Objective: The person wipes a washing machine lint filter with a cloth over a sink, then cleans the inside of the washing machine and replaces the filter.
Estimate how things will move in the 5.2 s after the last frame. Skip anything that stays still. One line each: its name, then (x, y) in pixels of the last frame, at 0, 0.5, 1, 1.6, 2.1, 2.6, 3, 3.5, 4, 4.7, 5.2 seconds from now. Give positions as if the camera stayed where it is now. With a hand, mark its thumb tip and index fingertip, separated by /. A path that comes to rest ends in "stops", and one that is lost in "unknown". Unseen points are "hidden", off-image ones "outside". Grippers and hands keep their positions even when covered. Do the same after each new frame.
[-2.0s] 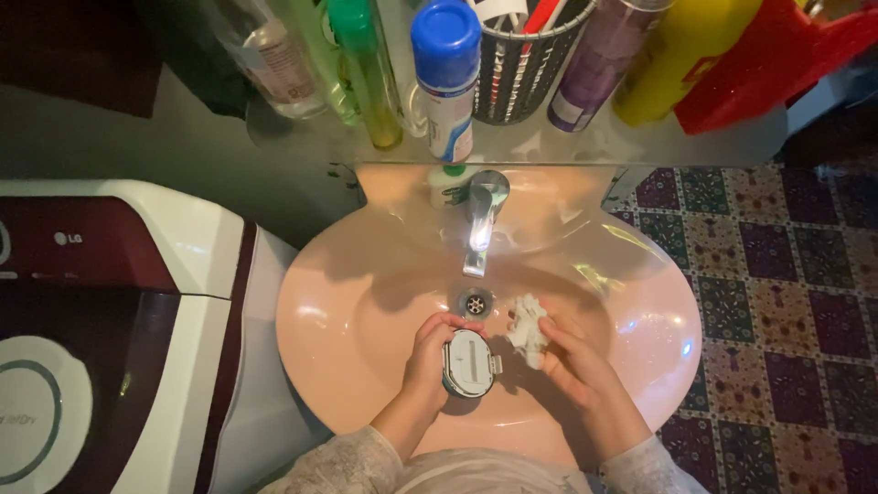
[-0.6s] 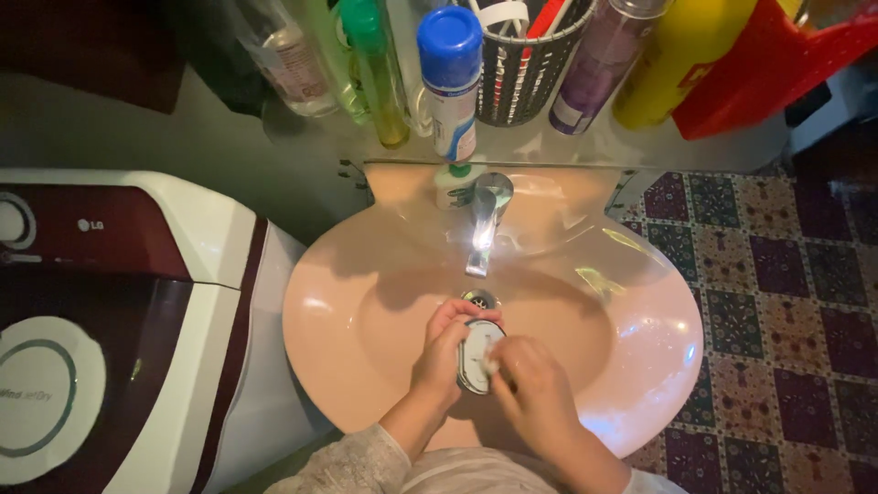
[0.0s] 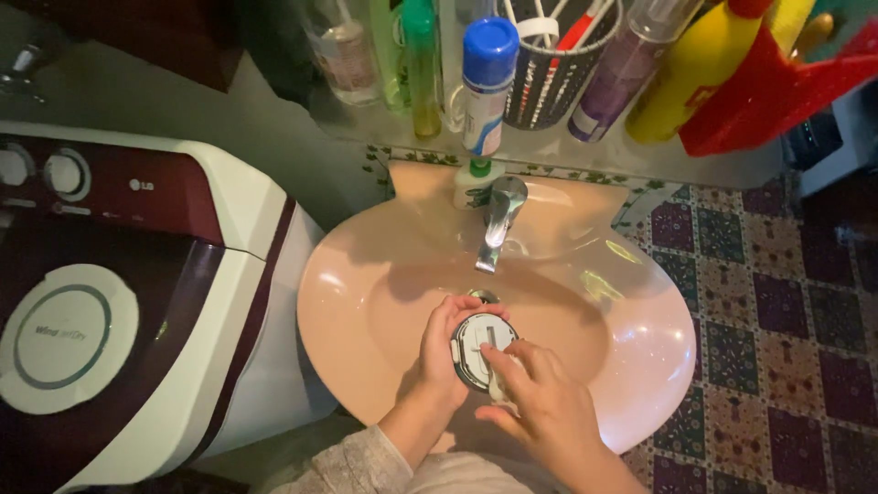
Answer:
teal and white lint filter: (483, 350) (496, 361) (346, 403) outside outside outside (6, 255) (61, 242) (52, 235) (60, 247) hidden
crumpled white cloth: (499, 388) (537, 386) (465, 410) outside outside outside (83, 260) (63, 266) (58, 258) (63, 271) (62, 256)
left hand: (448, 302)/(474, 305) (463, 343)/(477, 331) (325, 413)/(322, 391) outside outside outside outside outside outside stops
right hand: (482, 410)/(489, 352) (515, 379)/(512, 363) (465, 378)/(455, 375) outside outside outside (72, 240)/(80, 252) (38, 251)/(77, 237) (29, 246)/(69, 254) (31, 258)/(84, 237) (39, 241)/(69, 260)

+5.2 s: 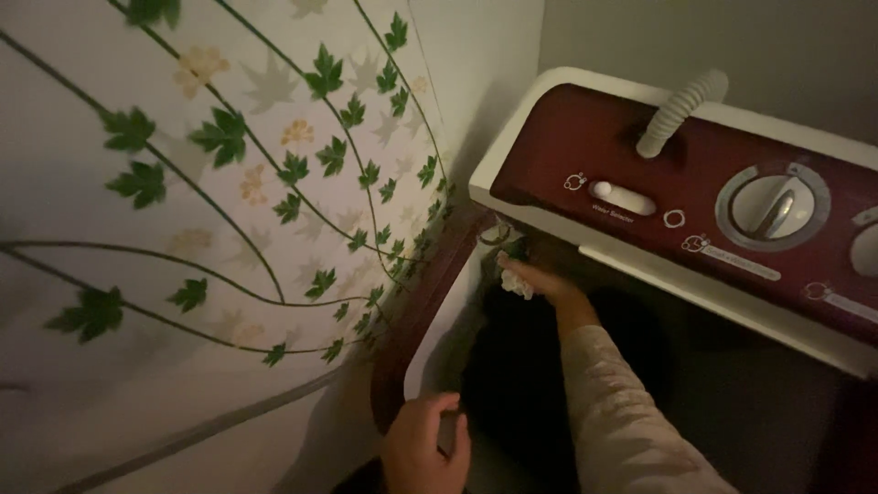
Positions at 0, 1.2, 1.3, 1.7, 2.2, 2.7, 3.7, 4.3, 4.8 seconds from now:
teal and white lint filter: hidden (561, 311) (563, 310) (479, 395) (473, 381) (525, 246) hidden hidden hidden
crumpled white cloth: (514, 280) (585, 342) (589, 342) (514, 371) (506, 368) (536, 267) (523, 261) stops
left hand: (459, 416)/(451, 396) (452, 422)/(444, 404) (453, 423)/(445, 405) (497, 468)/(451, 361) (493, 450)/(443, 347) (480, 445)/(443, 363) (477, 441)/(449, 363) (478, 443)/(450, 372) (478, 443)/(450, 371)
right hand: (503, 256)/(507, 283) (594, 289)/(536, 286) (596, 287)/(534, 286) (485, 350)/(475, 363) (481, 341)/(461, 350) (544, 239)/(531, 248) (527, 226)/(523, 228) (533, 232)/(528, 233) (523, 234)/(519, 234)

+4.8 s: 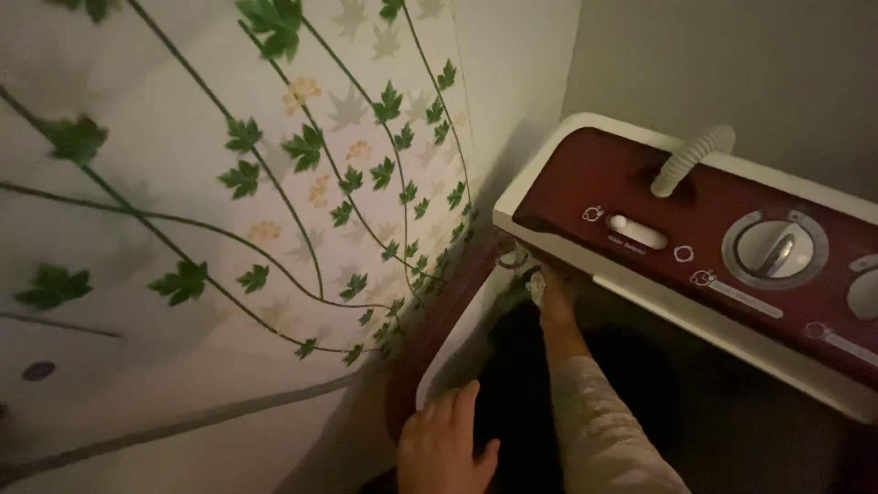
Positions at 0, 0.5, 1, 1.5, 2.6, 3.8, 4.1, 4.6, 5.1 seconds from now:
crumpled white cloth: (535, 285) (538, 284) (499, 409) outside hidden hidden hidden hidden hidden
left hand: (491, 448)/(469, 377) (493, 436)/(471, 378) (468, 432)/(450, 388) outside unknown
right hand: (540, 263)/(536, 263) (536, 274)/(531, 270) (491, 407)/(479, 401) outside unknown

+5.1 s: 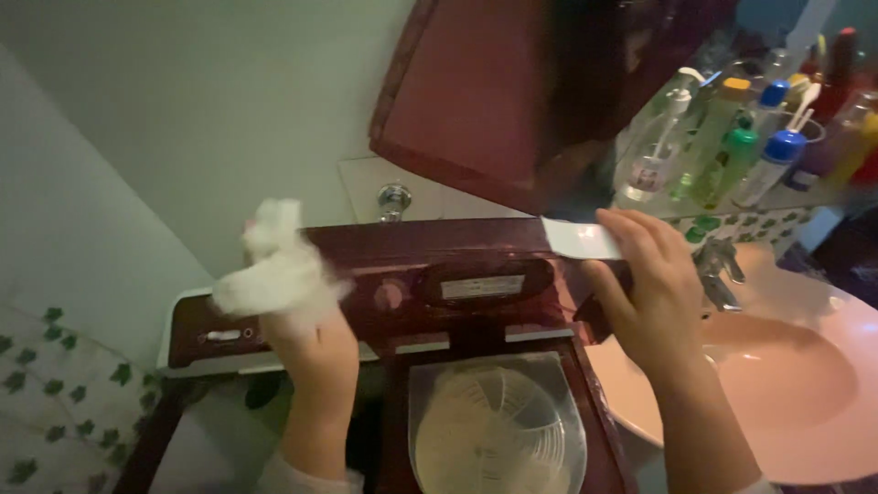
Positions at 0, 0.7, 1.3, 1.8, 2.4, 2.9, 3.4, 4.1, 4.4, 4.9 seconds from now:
crumpled white cloth: (279, 272) (351, 352) (352, 340) (294, 272) (304, 324) (367, 352) (379, 360) (395, 372) (316, 324) (378, 359)
left hand: (318, 279)/(309, 268) (354, 371)/(337, 378) (376, 332)/(370, 325) (333, 309)/(302, 294) (329, 320)/(315, 313) (382, 351)/(384, 357) (388, 344)/(381, 334) (389, 363)/(386, 349) (330, 328)/(306, 304) (377, 358)/(365, 341)
right hand: (591, 263)/(608, 215) (589, 273)/(604, 225) (593, 271)/(609, 225) (588, 274)/(603, 227) (599, 277)/(625, 230) (630, 304)/(638, 290) (624, 309)/(626, 299) (622, 307)/(627, 304) stops

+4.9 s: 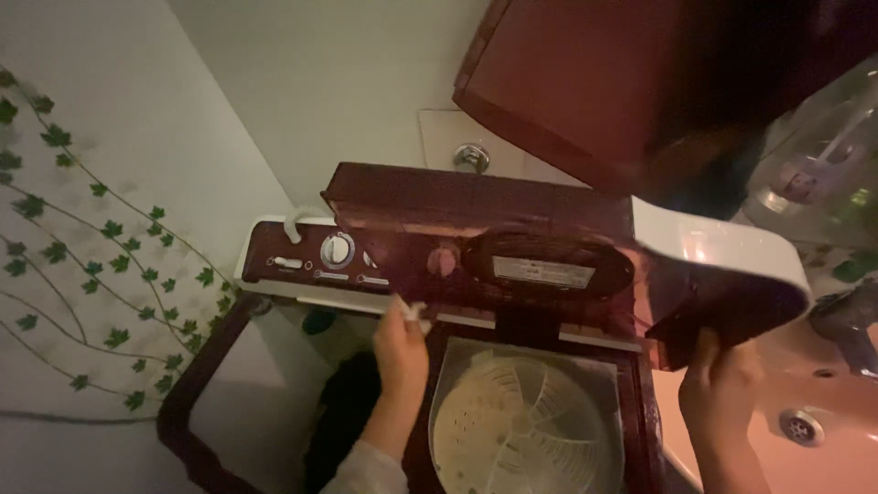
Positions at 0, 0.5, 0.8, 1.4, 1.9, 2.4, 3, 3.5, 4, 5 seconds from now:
crumpled white cloth: (413, 313) (392, 300) (504, 456) (534, 457) (514, 463) outside (621, 415) (527, 410) outside outside
clear plastic inner lid: (525, 419) (525, 419) (525, 419) (525, 419) (525, 419) (520, 420) (536, 376) (541, 368) (536, 366) (590, 404)
left hand: (412, 312)/(405, 291) (396, 304)/(376, 275) (506, 467)/(497, 423) outside outside outside (521, 411)/(531, 372) (510, 391)/(524, 342) (521, 458)/(508, 377) outside
right hand: (706, 334)/(711, 334) (713, 336)/(715, 330) (613, 484)/(638, 439) outside/(543, 458) outside/(521, 450) outside (628, 424)/(641, 400) (570, 438)/(559, 401) (595, 475)/(601, 486) outside

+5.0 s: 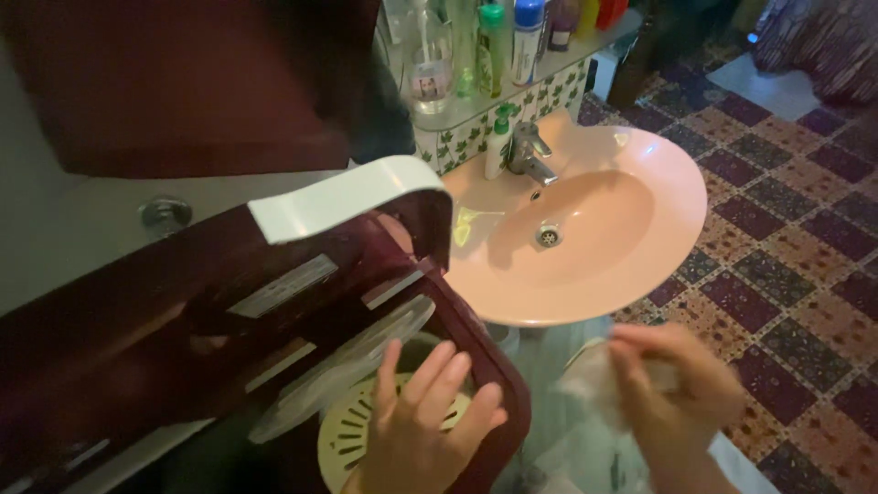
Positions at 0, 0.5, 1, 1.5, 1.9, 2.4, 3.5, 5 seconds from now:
crumpled white cloth: (604, 384) (583, 314) (588, 326) (602, 364) (442, 393) (304, 387) (385, 421) (470, 453)
clear plastic inner lid: (343, 368) (352, 361) (356, 355) (345, 363) (332, 358) (327, 363) (320, 377) (320, 377)
left hand: (504, 412)/(489, 393) (412, 449)/(379, 422) (366, 446)/(331, 419) (310, 458)/(267, 431) (333, 444)/(277, 411) (294, 415)/(286, 383) (352, 468)/(315, 443) outside
right hand: (603, 359)/(610, 335) (585, 288)/(580, 275) (575, 310)/(569, 291) (570, 334)/(566, 330) (466, 382)/(449, 351) (348, 405)/(313, 392) (396, 394)/(377, 384) (489, 472)/(482, 470)

